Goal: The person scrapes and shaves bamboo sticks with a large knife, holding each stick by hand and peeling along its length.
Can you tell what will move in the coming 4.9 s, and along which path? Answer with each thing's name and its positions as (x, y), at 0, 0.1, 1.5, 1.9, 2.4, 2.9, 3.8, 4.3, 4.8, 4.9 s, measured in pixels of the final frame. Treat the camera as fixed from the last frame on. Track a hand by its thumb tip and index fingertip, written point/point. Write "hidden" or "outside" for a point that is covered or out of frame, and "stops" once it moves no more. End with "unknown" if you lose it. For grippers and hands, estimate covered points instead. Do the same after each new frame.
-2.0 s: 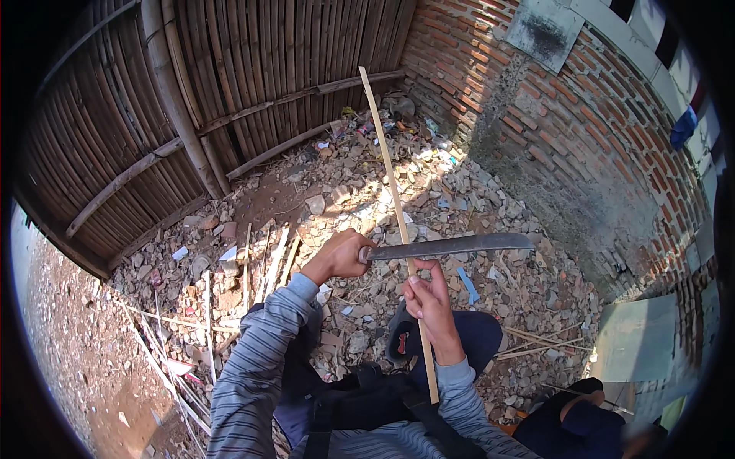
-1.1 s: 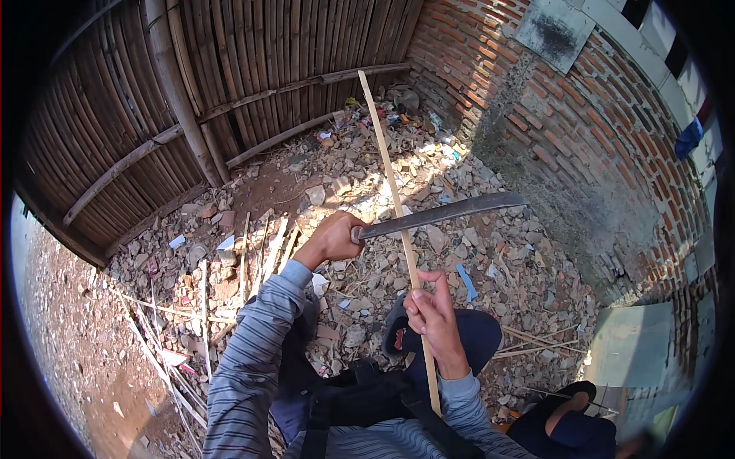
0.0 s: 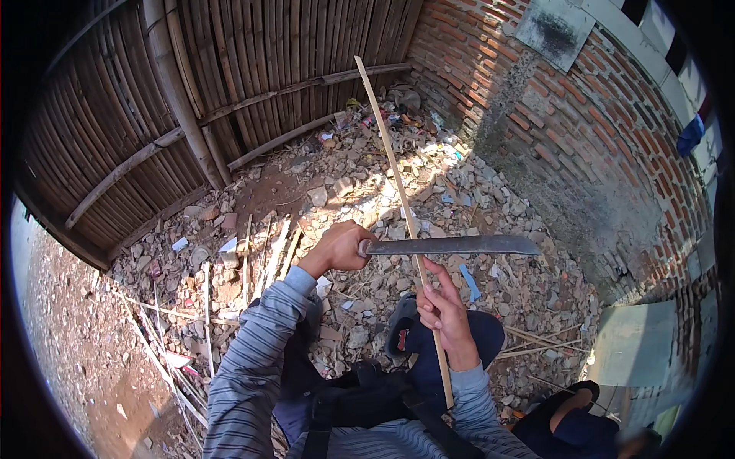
large machete knife: (443, 246) (443, 245) (451, 247) (452, 255) (444, 230) (450, 234) (446, 248) (450, 246) (438, 230) (423, 203)
long flat bamboo strip: (411, 229) (413, 232) (418, 235) (419, 239) (413, 234) (417, 226) (416, 238) (414, 239) (408, 248) (406, 254)
left hand: (362, 256)/(371, 247) (364, 257)/(371, 248) (369, 257)/(377, 250) (371, 261)/(379, 256) (366, 254)/(371, 248) (369, 255)/(377, 246) (365, 261)/(374, 253) (369, 259)/(372, 253) (361, 251)/(365, 245) (356, 242)/(355, 238)
right hand: (428, 286)/(421, 261) (429, 287)/(422, 261) (427, 279)/(424, 259) (430, 285)/(427, 264) (426, 286)/(422, 264) (427, 276)/(424, 251) (425, 286)/(423, 263) (423, 287)/(421, 262) (422, 297)/(417, 273) (422, 302)/(416, 279)

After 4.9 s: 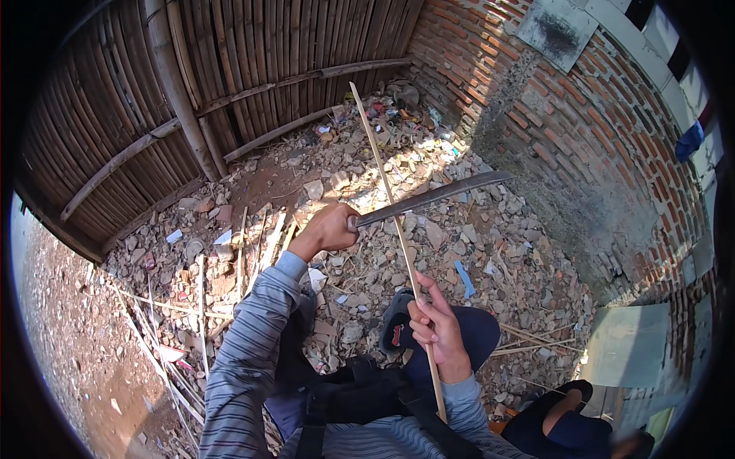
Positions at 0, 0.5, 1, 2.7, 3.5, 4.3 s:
large machete knife: (423, 199) (408, 164) (330, 135) (334, 189) (322, 194) (353, 202)
long flat bamboo strip: (405, 249) (403, 237) (376, 257) (379, 239) (372, 254) (392, 274)
left hand: (355, 236)/(354, 232) (352, 227)/(343, 227) (313, 206)/(305, 208) (301, 197)/(300, 200) (296, 199)/(294, 202) (322, 198)/(318, 200)
right hand: (421, 298)/(415, 274) (423, 300)/(415, 274) (409, 327)/(399, 301) (399, 265)/(384, 236) (408, 293)/(401, 260) (415, 324)/(409, 285)

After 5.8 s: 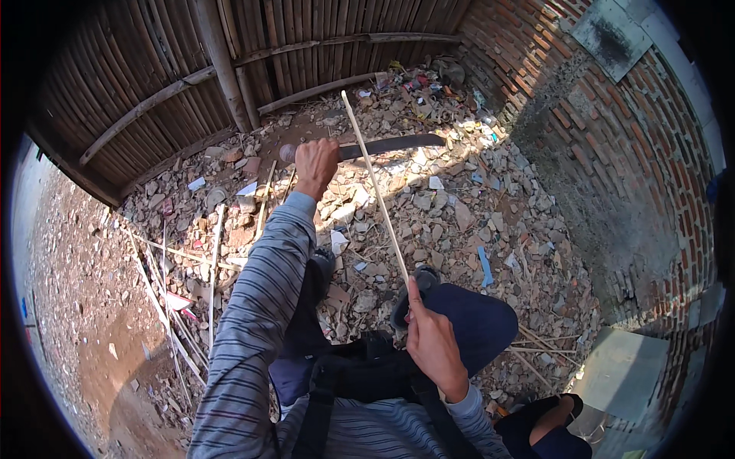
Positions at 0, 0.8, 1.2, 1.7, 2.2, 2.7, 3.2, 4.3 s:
large machete knife: (364, 148) (368, 154) (366, 156) (357, 151) (375, 160) (350, 154) (361, 162) (350, 160)
long flat bamboo strip: (397, 252) (415, 251) (418, 247) (468, 238) (437, 168) (388, 246) (410, 243) (428, 274)
right hand: (418, 312)/(417, 271) (433, 299)/(431, 261) (432, 288)/(431, 251) (463, 321)/(466, 291) (434, 226)/(447, 188) (404, 303)/(403, 265) (422, 281)/(416, 246) (453, 330)/(442, 286)

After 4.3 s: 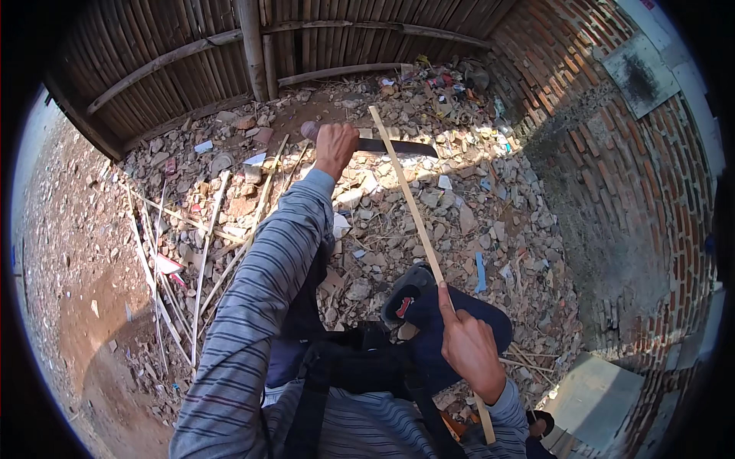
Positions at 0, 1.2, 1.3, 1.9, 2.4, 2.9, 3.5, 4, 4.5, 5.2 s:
large machete knife: (370, 145) (372, 149) (364, 145) (359, 137) (388, 109) (449, 139) (494, 184) (473, 116) (448, 100) (459, 115)
long flat bamboo strip: (436, 272) (436, 271) (433, 273) (444, 288) (440, 257) (440, 236) (468, 200) (502, 162) (508, 132) (474, 126)
left hand: (347, 135)/(343, 141) (347, 139)/(343, 144) (341, 138)/(337, 144) (333, 141)/(329, 141) (369, 152)/(357, 154) (397, 184)/(385, 180) (433, 228)/(418, 222) (446, 186)/(432, 192) (435, 174)/(425, 180) (435, 175)/(424, 146)
right hand: (452, 332)/(449, 286) (446, 327)/(445, 284) (446, 331)/(444, 290) (445, 322)/(456, 287) (450, 300)/(441, 274) (450, 276)/(429, 248) (468, 244)/(461, 215) (486, 221)/(488, 198) (445, 203)/(453, 189) (429, 221)/(428, 201)

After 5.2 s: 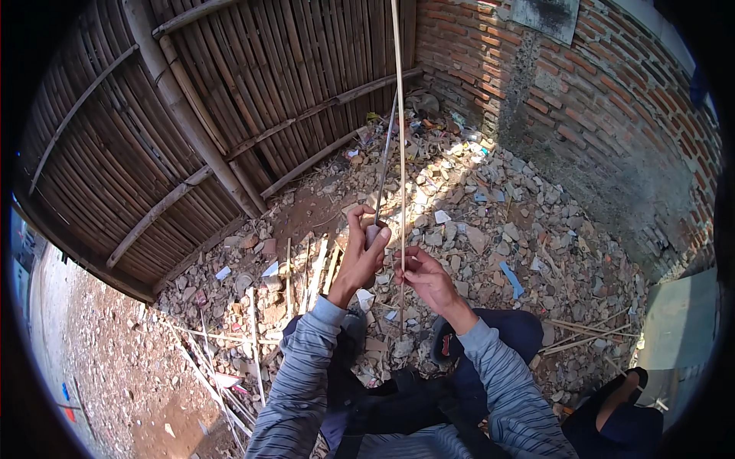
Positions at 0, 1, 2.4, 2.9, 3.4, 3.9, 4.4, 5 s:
large machete knife: (384, 172) (410, 184) (501, 158) (491, 145) (459, 166) (413, 163) (440, 151) (423, 148)
long flat bamboo strip: (403, 172) (346, 189) (454, 164) (453, 161) (420, 174) (379, 196) (394, 217) (395, 218)
left hand: (388, 233)/(371, 213) (386, 238)/(385, 220) (411, 243)/(407, 240) (421, 254)/(417, 256) (410, 220)/(402, 193) (388, 214)/(391, 205) (396, 226)/(394, 225) (399, 229)/(395, 227)
right hand: (405, 271)/(397, 255) (405, 256)/(395, 249) (460, 209)/(472, 213) (438, 206)/(460, 206) (418, 233)/(433, 228) (424, 231)/(430, 245) (460, 228)/(437, 255) (451, 253)/(434, 268)

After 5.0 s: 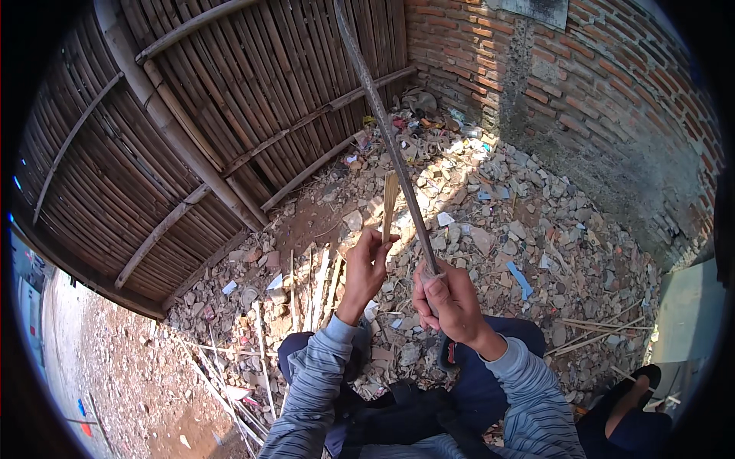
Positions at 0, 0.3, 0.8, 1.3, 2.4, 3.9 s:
large machete knife: (399, 163) (395, 173) (404, 178) (395, 187) (404, 181) (372, 190)
long flat bamboo strip: (386, 233) (386, 234) (383, 236) (381, 235) (359, 241) (390, 236)
left hand: (390, 244)/(386, 242) (388, 245)/(383, 244) (386, 247)/(382, 242) (392, 245)/(389, 233) (359, 231)/(368, 219) (390, 249)/(389, 252)
right hand: (432, 280)/(419, 292) (424, 268)/(412, 287) (423, 267)/(414, 283) (421, 266)/(413, 287) (421, 268)/(417, 273) (417, 273)/(425, 268)

